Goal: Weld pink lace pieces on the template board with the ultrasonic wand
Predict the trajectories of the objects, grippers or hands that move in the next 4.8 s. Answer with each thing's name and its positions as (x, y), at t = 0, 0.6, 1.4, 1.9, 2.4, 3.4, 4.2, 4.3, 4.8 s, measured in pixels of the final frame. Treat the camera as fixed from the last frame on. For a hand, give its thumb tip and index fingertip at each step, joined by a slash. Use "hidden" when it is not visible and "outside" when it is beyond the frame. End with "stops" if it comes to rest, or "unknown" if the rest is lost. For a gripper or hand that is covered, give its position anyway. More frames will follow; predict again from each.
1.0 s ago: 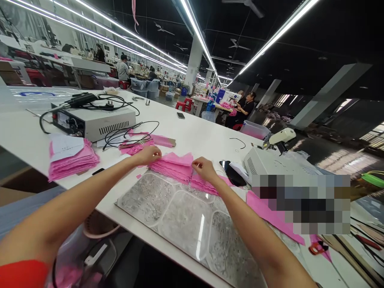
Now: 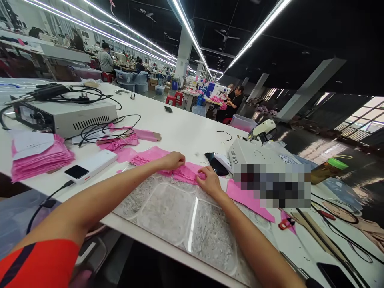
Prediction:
sheer pink fabric piece: (189, 171) (178, 196) (176, 205) stops
sheer pink fabric piece: hidden hidden (187, 173) (189, 173) (203, 169) (225, 225) stops
plain pink fabric piece: (248, 200) (248, 200) (248, 200) (248, 200) (248, 200) (248, 200) (246, 193) stops
left hand: (187, 166)/(185, 163) (159, 189)/(159, 193) (183, 172)/(182, 168) (187, 167)/(184, 168) (208, 175)/(198, 173) (210, 219)/(214, 224) (237, 193)/(234, 188) stops
right hand: (198, 176)/(198, 173) (196, 213)/(188, 213) (194, 175)/(192, 175) (190, 163)/(188, 164) (206, 160)/(206, 160) (261, 243)/(262, 244) (257, 203)/(252, 202) (252, 203)/(249, 200) (253, 203)/(248, 201)

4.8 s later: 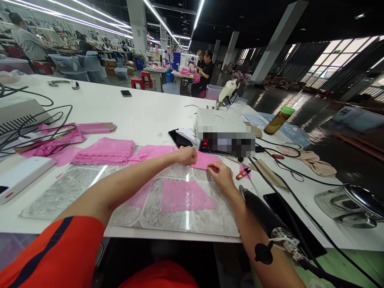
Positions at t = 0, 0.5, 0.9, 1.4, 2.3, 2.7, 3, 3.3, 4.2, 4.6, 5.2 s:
sheer pink fabric piece: (140, 194) (140, 194) (140, 194) (140, 194) (140, 194) (140, 194) (140, 194) (140, 194) (138, 191) (131, 192) (124, 191)
plain pink fabric piece: (204, 161) (204, 160) (206, 158) (186, 189) (179, 190) (180, 189) (180, 190) (181, 191) (199, 196) stops
left hand: (198, 163)/(197, 159) (199, 159)/(198, 156) (199, 156)/(197, 156) (173, 190)/(172, 195) (209, 207)/(207, 203) (206, 199)/(207, 204) (209, 198)/(209, 203) (210, 197)/(207, 204) (120, 174)/(115, 178) (107, 186)/(105, 188) (98, 187)/(97, 189)
right hand: (210, 168)/(207, 168) (210, 166)/(207, 167) (210, 165)/(208, 163) (206, 196)/(199, 196) (213, 202)/(207, 197) (215, 200)/(211, 194) (216, 200)/(212, 196) (217, 201)/(213, 199) (176, 195)/(175, 194) (156, 191)/(155, 189) (146, 195)/(144, 201)

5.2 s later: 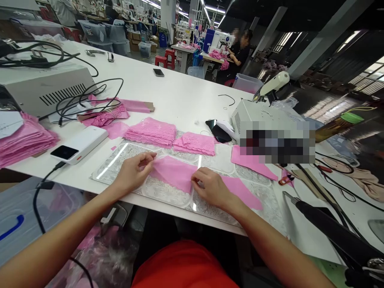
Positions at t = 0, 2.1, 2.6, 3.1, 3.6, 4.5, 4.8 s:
black ultrasonic welding wand: (333, 230) (330, 227) outside outside outside outside (345, 228)
left hand: (155, 163)/(153, 165) (245, 201)/(261, 200) (245, 203)/(257, 202) (245, 203)/(259, 202) (246, 203)/(260, 203) (234, 193)/(250, 196) (200, 189)/(222, 197)
right hand: (196, 180)/(194, 185) (310, 223)/(341, 222) outside outside/(365, 220) (376, 230)/(354, 214) (380, 236)/(364, 221) (358, 230)/(337, 211)

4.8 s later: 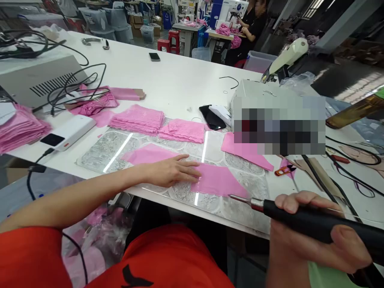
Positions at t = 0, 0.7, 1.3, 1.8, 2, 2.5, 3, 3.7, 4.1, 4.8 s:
black ultrasonic welding wand: (321, 226) (262, 205) (263, 206) (224, 192) (219, 189) (217, 188) (215, 185) (213, 183) (212, 183) (206, 180)
left hand: (178, 177)/(200, 186) (178, 183)/(195, 190) (167, 170)/(184, 172) (152, 183)/(166, 174) (153, 185)/(167, 172) unknown
right hand: (336, 229)/(316, 206) (249, 200)/(237, 186) (252, 201)/(240, 186) (216, 187)/(207, 173) (212, 186)/(203, 172) (209, 184)/(201, 170) (208, 181)/(200, 168) (204, 179)/(197, 171) (203, 177)/(197, 170) (201, 175)/(195, 164)

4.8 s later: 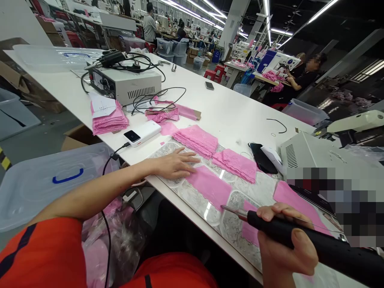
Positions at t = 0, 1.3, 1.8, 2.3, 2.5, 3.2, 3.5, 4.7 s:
black ultrasonic welding wand: (306, 242) (307, 242) (298, 239) (299, 238) (298, 237) (299, 235) (252, 190) (224, 176)
left hand: (190, 176)/(197, 174) (183, 164)/(197, 174) (168, 165)/(185, 173) stops
right hand: (295, 233)/(285, 214) (294, 233)/(285, 215) (296, 234)/(285, 216) (296, 235)/(285, 217) (295, 236)/(285, 216) (298, 232)/(286, 211) (237, 179)/(235, 172) (212, 168)/(212, 164)

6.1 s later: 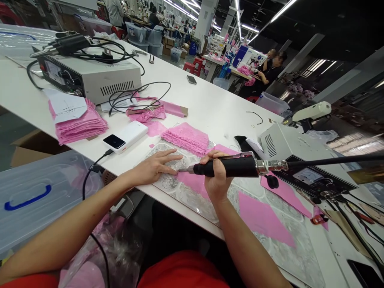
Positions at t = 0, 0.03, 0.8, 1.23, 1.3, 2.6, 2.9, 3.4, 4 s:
black ultrasonic welding wand: (228, 167) (230, 167) (280, 183) (283, 183) (282, 183) (275, 166) (274, 165) (257, 163) (253, 161)
left hand: (158, 168)/(178, 176) (158, 168)/(177, 175) (200, 168)/(194, 168) (195, 164)/(198, 165) (195, 167)/(198, 168) (195, 171)/(198, 168) stops
right hand: (217, 160)/(217, 158) (221, 159)/(220, 157) (271, 173)/(267, 168) (271, 173)/(268, 169) (270, 172)/(267, 168) (265, 157)/(263, 155) (264, 158)/(261, 155) (246, 154)/(245, 153) (243, 154)/(242, 151)

